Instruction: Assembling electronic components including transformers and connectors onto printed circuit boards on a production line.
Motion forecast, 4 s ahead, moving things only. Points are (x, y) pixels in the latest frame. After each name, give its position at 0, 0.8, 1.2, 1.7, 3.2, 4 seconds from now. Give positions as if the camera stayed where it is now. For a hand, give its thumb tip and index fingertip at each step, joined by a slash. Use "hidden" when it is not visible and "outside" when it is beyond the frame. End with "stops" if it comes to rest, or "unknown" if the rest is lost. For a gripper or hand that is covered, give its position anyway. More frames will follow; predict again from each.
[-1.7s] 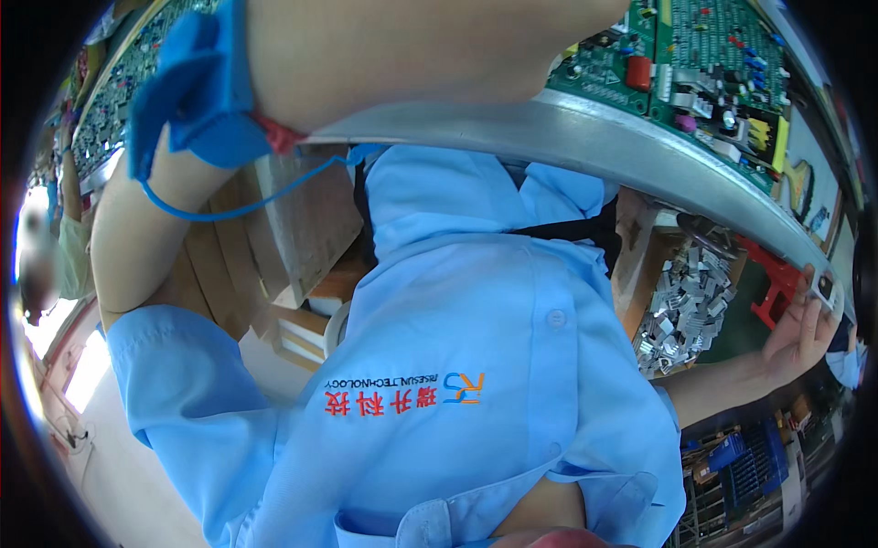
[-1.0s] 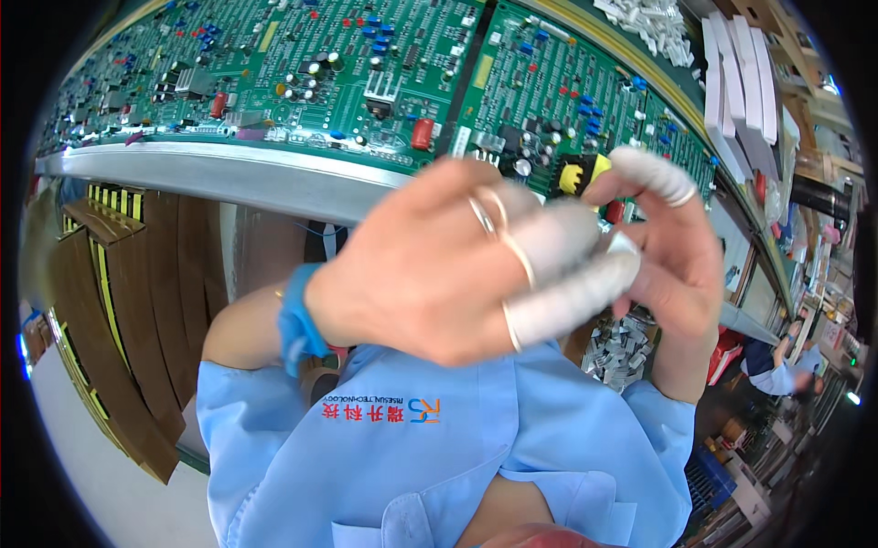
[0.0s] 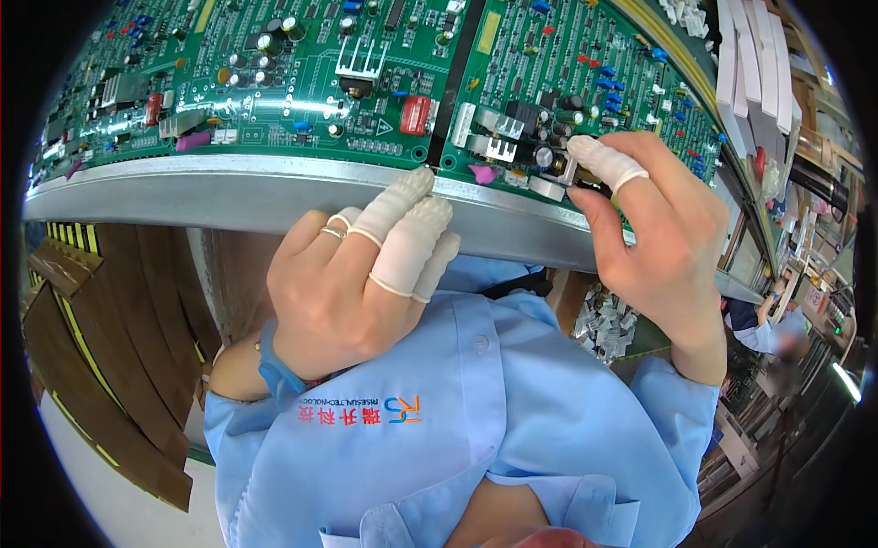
green circuit board with yellow transformer: (583, 96) (561, 108) (603, 109) (682, 186) (771, 210) (771, 210)
green circuit board: (336, 68) (336, 68) (336, 68) (356, 18) (594, 107) (594, 107)
green circuit board: (144, 79) (144, 79) (144, 79) (157, 58) (349, 39) (349, 39)
left hand: (424, 232)/(430, 205) (416, 234)/(426, 189) (97, 138)/(80, 124) (140, 10)/(138, 7) outside unknown
right hand: (588, 198)/(592, 152) (596, 72)/(515, 31) (553, 67)/(501, 39) (645, 125)/(624, 103) outside outside

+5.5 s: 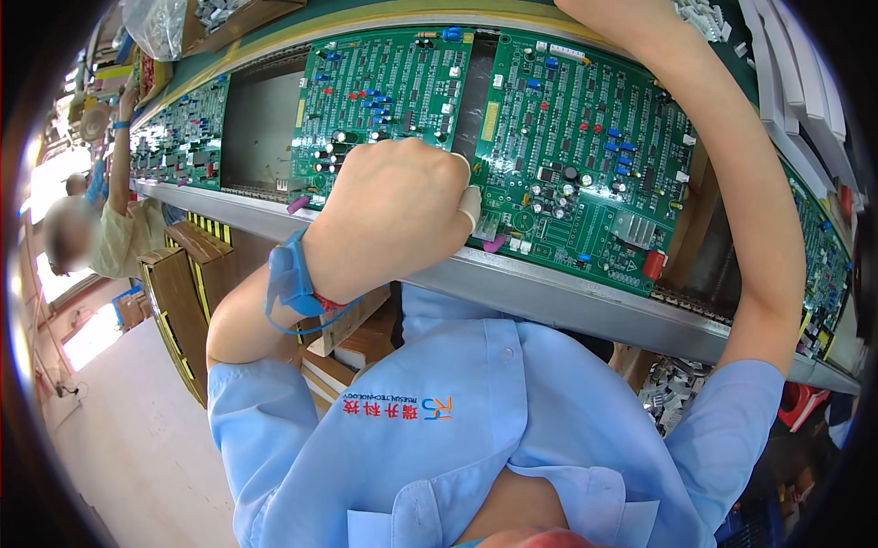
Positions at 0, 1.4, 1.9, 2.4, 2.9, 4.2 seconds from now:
white pin connector: hidden (253, 65) (276, 161) (292, 173) (297, 169) (304, 169)
left hand: (462, 194)/(434, 198) (264, 61)/(270, 52) (291, 163)/(291, 162) (302, 170)/(296, 172) (296, 172)/(296, 170) outside
right hand: outside (368, 30)/(378, 29) (363, 35)/(369, 26) (449, 23)/(441, 3) (572, 31)/(566, 2) unknown

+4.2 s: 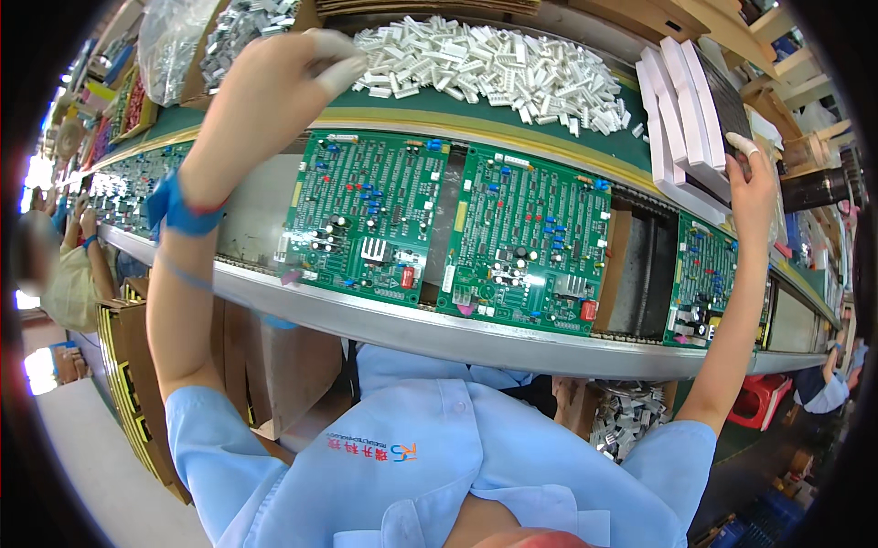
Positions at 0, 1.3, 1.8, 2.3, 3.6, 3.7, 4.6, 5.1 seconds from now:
black box relay: hidden (539, 311) (512, 303) (498, 276) hidden hidden hidden hidden
black box relay: hidden (562, 316) (533, 313) hidden (612, 307) (617, 310) (325, 268) (332, 237)
right hand: (729, 157)/(731, 136) (550, 330)/(548, 294) (521, 322)/(519, 289) (503, 287)/(495, 260) (604, 310)/(609, 286) (609, 312)/(618, 288) (338, 276)/(308, 252) (339, 238)/(311, 212)

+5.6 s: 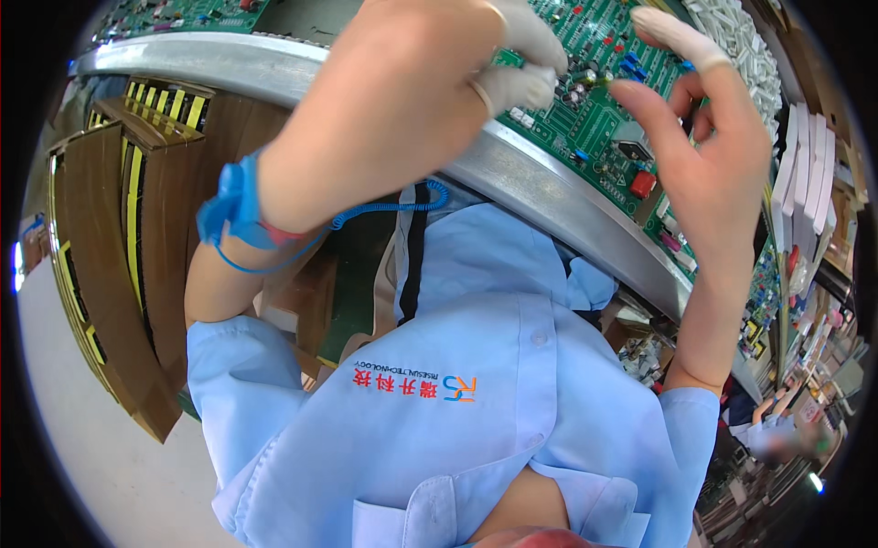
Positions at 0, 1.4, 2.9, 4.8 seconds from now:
white square connector: (543, 82) (566, 145) stops

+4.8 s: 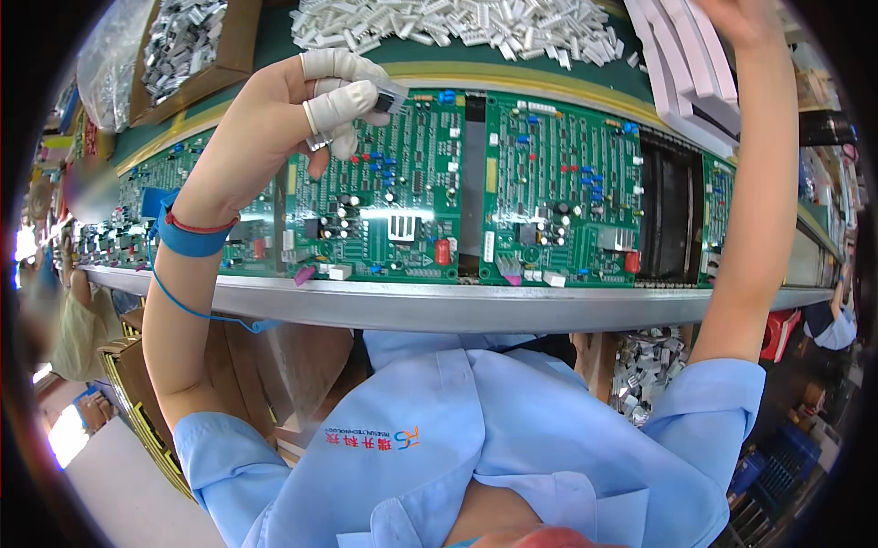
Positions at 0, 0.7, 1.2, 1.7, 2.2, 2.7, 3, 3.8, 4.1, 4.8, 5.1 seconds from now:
black cylindrical capacitor: hidden (604, 219) (551, 252) (541, 255) stops
black cylindrical capacitor: hidden (632, 220) (600, 261) (612, 264) (625, 267) (639, 270) (641, 256) (629, 262) (621, 259) (624, 243) (625, 236)
small metal heatsink with transistor: (387, 99) (466, 135) (448, 144) (433, 153) (444, 158) (512, 223) (511, 228) hidden hidden (525, 217) (553, 208)
small metal heatsink with transistor: (324, 138) (387, 167) (356, 174) (349, 180) hidden hidden hidden hidden hidden (441, 210) (452, 223)
left hand: (370, 92)/(381, 86) (446, 133)/(441, 131) (421, 129)/(405, 131) (345, 161)/(346, 159) (341, 178)/(343, 177) (497, 234)/(493, 217) (489, 240)/(511, 215) (495, 246)/(484, 240) (485, 247)/(485, 236) (489, 226)/(493, 199) (522, 229)/(530, 196)

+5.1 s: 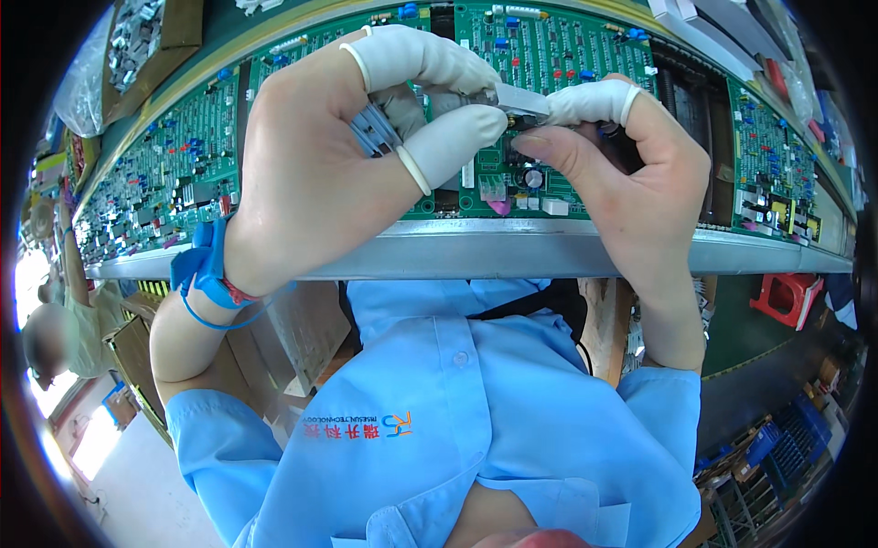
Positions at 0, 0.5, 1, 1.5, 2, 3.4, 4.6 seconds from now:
black cylindrical capacitor: (629, 148) (630, 129) (699, 115) (712, 126) (702, 128) (296, 183) (298, 189)
small metal heatsink with transistor: (519, 105) (510, 94) (487, 145) hidden hidden hidden hidden
small metal heatsink with transistor: (373, 132) (382, 95) hidden hidden hidden hidden (243, 179)
left hand: (473, 132)/(479, 88) (462, 107)/(450, 78) (466, 157)/(462, 134) (476, 165)/(460, 147) (478, 165)/(462, 144) (170, 225)/(181, 191) (233, 185)/(232, 163)
right hand: (523, 145)/(539, 122) (546, 122)/(559, 80) (694, 131)/(677, 75) (688, 133)/(675, 86) (688, 148)/(678, 104) (324, 173)/(294, 167) (337, 158)/(278, 146)

